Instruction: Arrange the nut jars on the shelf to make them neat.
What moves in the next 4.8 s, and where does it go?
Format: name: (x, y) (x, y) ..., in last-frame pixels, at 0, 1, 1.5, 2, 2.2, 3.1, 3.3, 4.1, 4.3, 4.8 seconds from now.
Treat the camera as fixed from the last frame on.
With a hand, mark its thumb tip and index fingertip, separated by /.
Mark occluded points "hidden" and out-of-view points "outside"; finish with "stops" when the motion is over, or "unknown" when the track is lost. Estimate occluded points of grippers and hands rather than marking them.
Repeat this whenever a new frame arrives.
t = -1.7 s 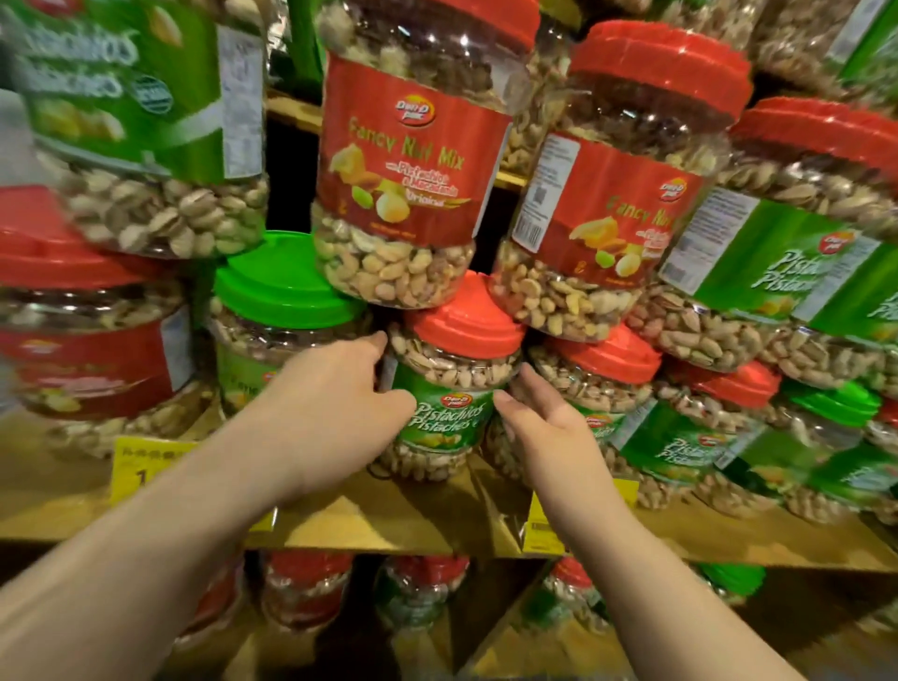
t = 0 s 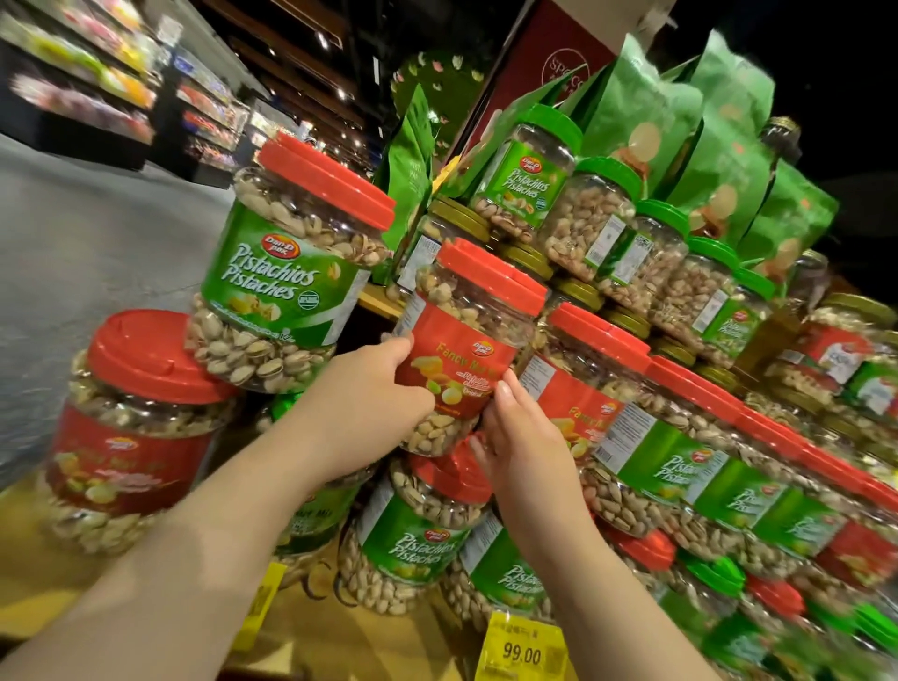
right hand: (485, 380)/(472, 362) (325, 331)/(310, 312) (255, 423)/(229, 404) (176, 429)/(239, 400) (189, 429)/(249, 398) (459, 308)/(404, 336) (484, 295)/(426, 320) (711, 193)/(623, 212) (698, 181)/(642, 198) (608, 193)/(593, 207)

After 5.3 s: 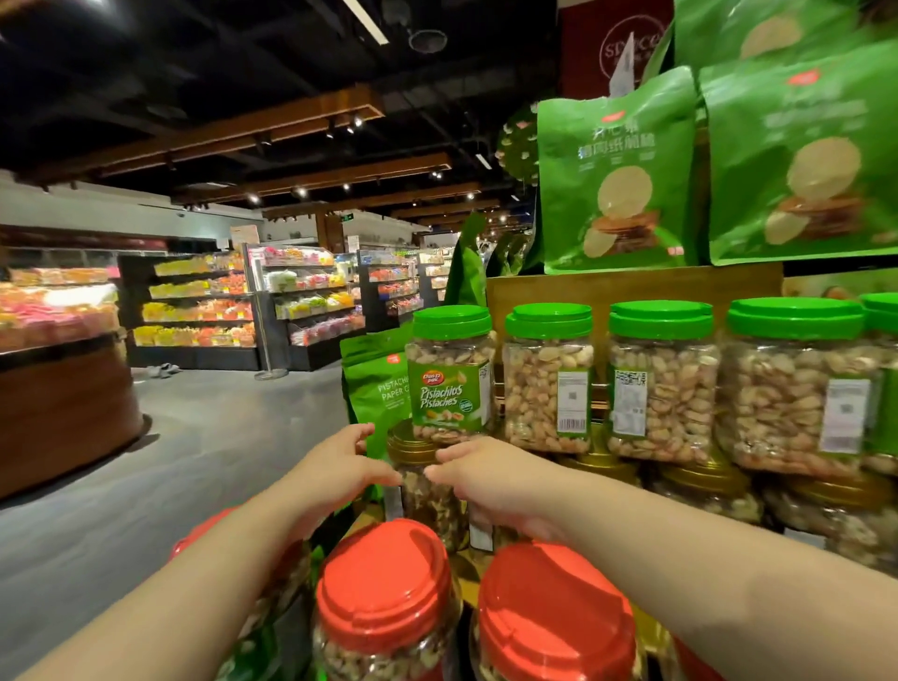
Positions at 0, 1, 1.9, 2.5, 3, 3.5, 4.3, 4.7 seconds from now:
left hand: (404, 480)/(378, 428) (375, 477)/(403, 445) (421, 462)/(401, 422) (438, 462)/(421, 418) (432, 478)/(400, 426) (412, 473)/(398, 422) (406, 467)/(398, 419) (405, 465)/(405, 431)
right hand: (427, 471)/(432, 465) (422, 483)/(427, 468) (416, 509)/(448, 448) (409, 502)/(446, 465) (412, 496)/(447, 463) (413, 502)/(442, 464) (410, 499)/(437, 456) (432, 482)/(449, 442)

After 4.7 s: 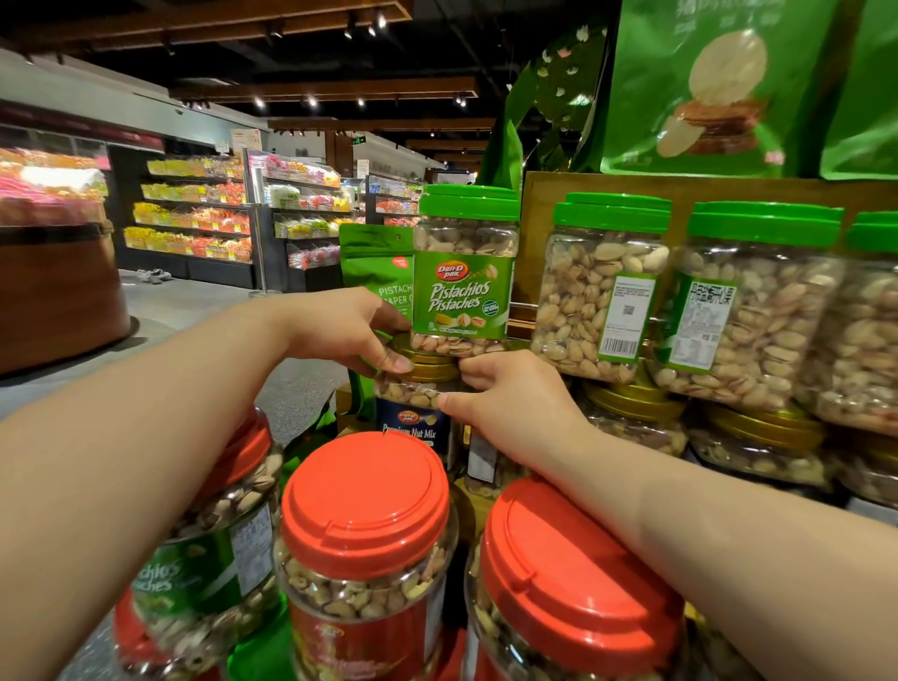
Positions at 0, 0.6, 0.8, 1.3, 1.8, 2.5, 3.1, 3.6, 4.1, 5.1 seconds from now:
gold-lid Premium Nut Mix jar: (418, 407) (422, 406) (422, 406) (420, 403) (411, 400) (410, 346) stops
gold-lid Premium Nut Mix jar: (498, 456) (498, 456) (498, 456) (498, 456) (498, 456) (498, 456) (498, 456) (498, 456) (543, 426) (536, 426)
left hand: (405, 373)/(406, 340) (432, 316)/(419, 269) (425, 317)/(425, 269) (414, 405)/(411, 297) (405, 388)/(400, 313) (445, 327)/(437, 297) (450, 336)/(443, 316) (455, 361)/(437, 334) (501, 414)/(465, 371) (474, 413)/(469, 401)
right hand: (436, 395)/(460, 355) (515, 321)/(517, 292) (494, 337)/(499, 293) (500, 348)/(494, 334) (492, 354)/(499, 316) (487, 349)/(489, 295) (523, 322)/(504, 317) (521, 287)/(527, 320) (591, 434)/(579, 391) (569, 440)/(569, 420)

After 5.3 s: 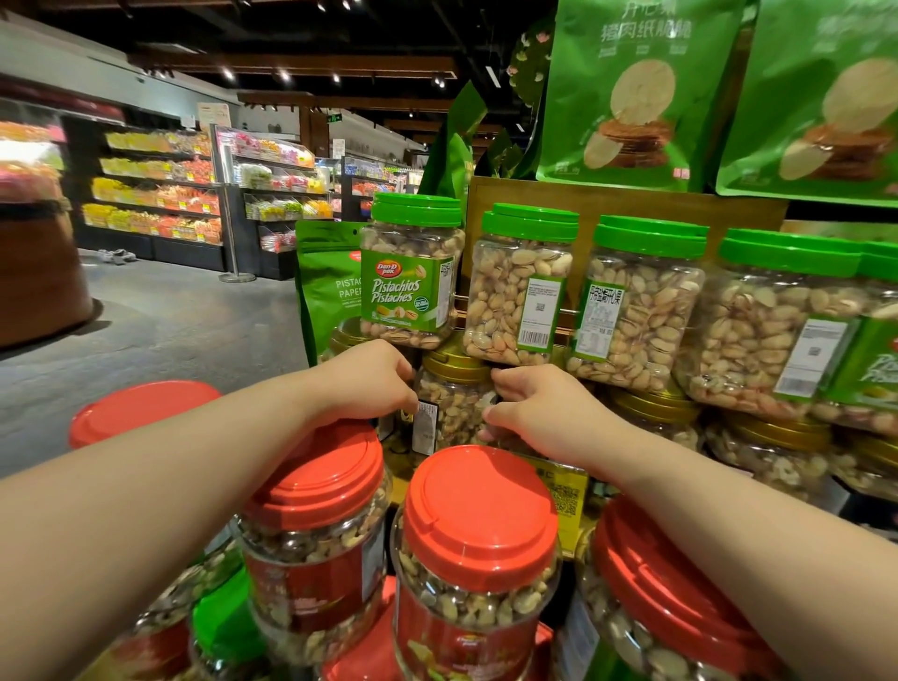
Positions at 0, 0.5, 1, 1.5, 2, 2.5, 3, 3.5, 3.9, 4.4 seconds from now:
left hand: (418, 406)/(407, 402) (413, 416)/(405, 416) (410, 408)/(413, 392) (406, 429)/(415, 386) (392, 435)/(410, 362) (393, 423)/(411, 388) (381, 422)/(401, 374) (380, 420)/(385, 408) (339, 363)/(338, 344) (393, 362)/(368, 315)
right hand: (491, 413)/(492, 393) (479, 414)/(487, 367) (479, 412)/(491, 359) (454, 420)/(487, 358) (456, 397)/(483, 365) (459, 401)/(472, 379) (474, 395)/(488, 358) (472, 403)/(487, 360) (478, 381)/(478, 377) (440, 387)/(416, 340)

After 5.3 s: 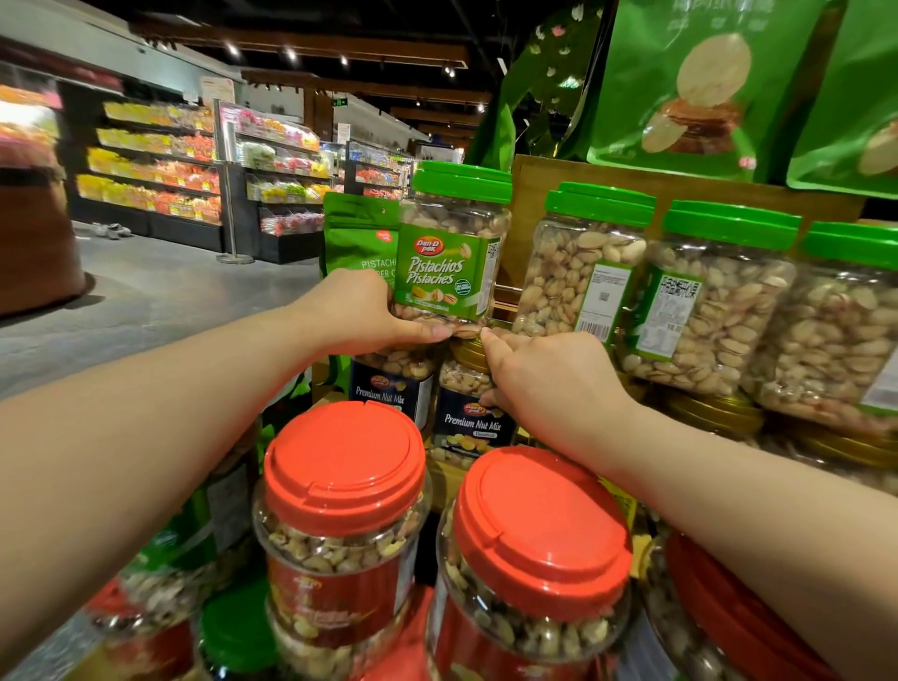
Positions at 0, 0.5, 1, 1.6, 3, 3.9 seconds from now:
gold-lid Premium Nut Mix jar: (393, 382) (392, 380) (389, 379) (411, 325) stops
left hand: (454, 333)/(384, 335) (420, 370)/(375, 334) (420, 347)/(386, 285) (440, 314)/(399, 271) (601, 302)/(554, 226) (619, 222)/(547, 224)
right hand: (514, 408)/(511, 345) (524, 413)/(513, 352) (467, 375)/(481, 295) (485, 366)/(494, 284) (616, 357)/(638, 253) (555, 372)/(612, 257)

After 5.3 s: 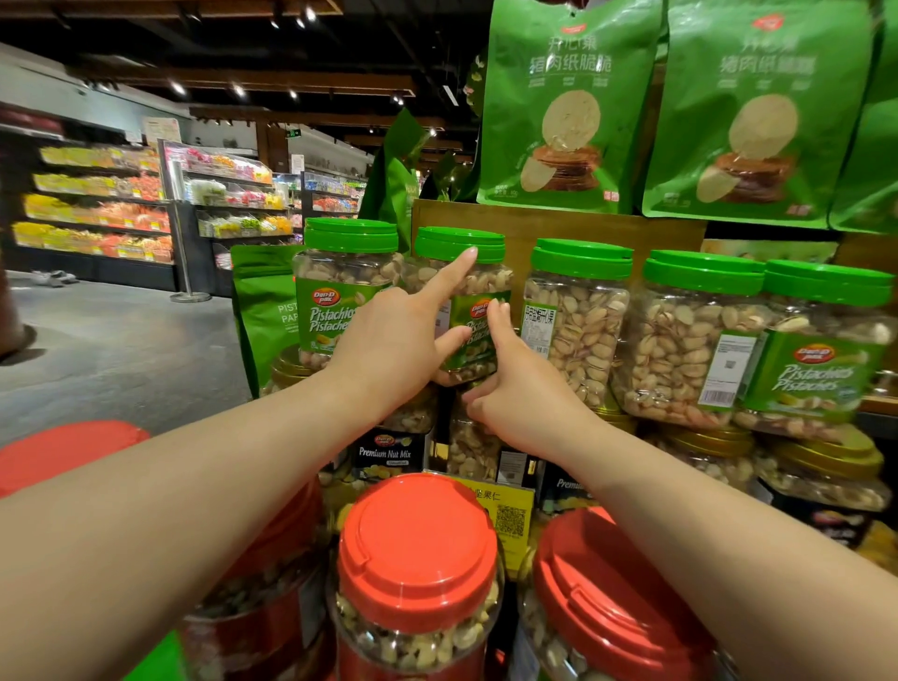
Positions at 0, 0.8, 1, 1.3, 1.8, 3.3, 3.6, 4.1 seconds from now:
left hand: (470, 322)/(466, 234) (436, 359)/(409, 271) (404, 360)/(404, 297) (406, 375)/(403, 305) (432, 377)/(426, 284) (547, 390)/(534, 338) (541, 400)/(519, 311) (569, 437)/(536, 327)
right hand: (476, 399)/(493, 290) (463, 395)/(501, 289) (479, 396)/(508, 292) (469, 409)/(494, 306) (510, 418)/(511, 325) (576, 412)/(626, 313) (571, 406)/(631, 316) (583, 394)/(647, 324)

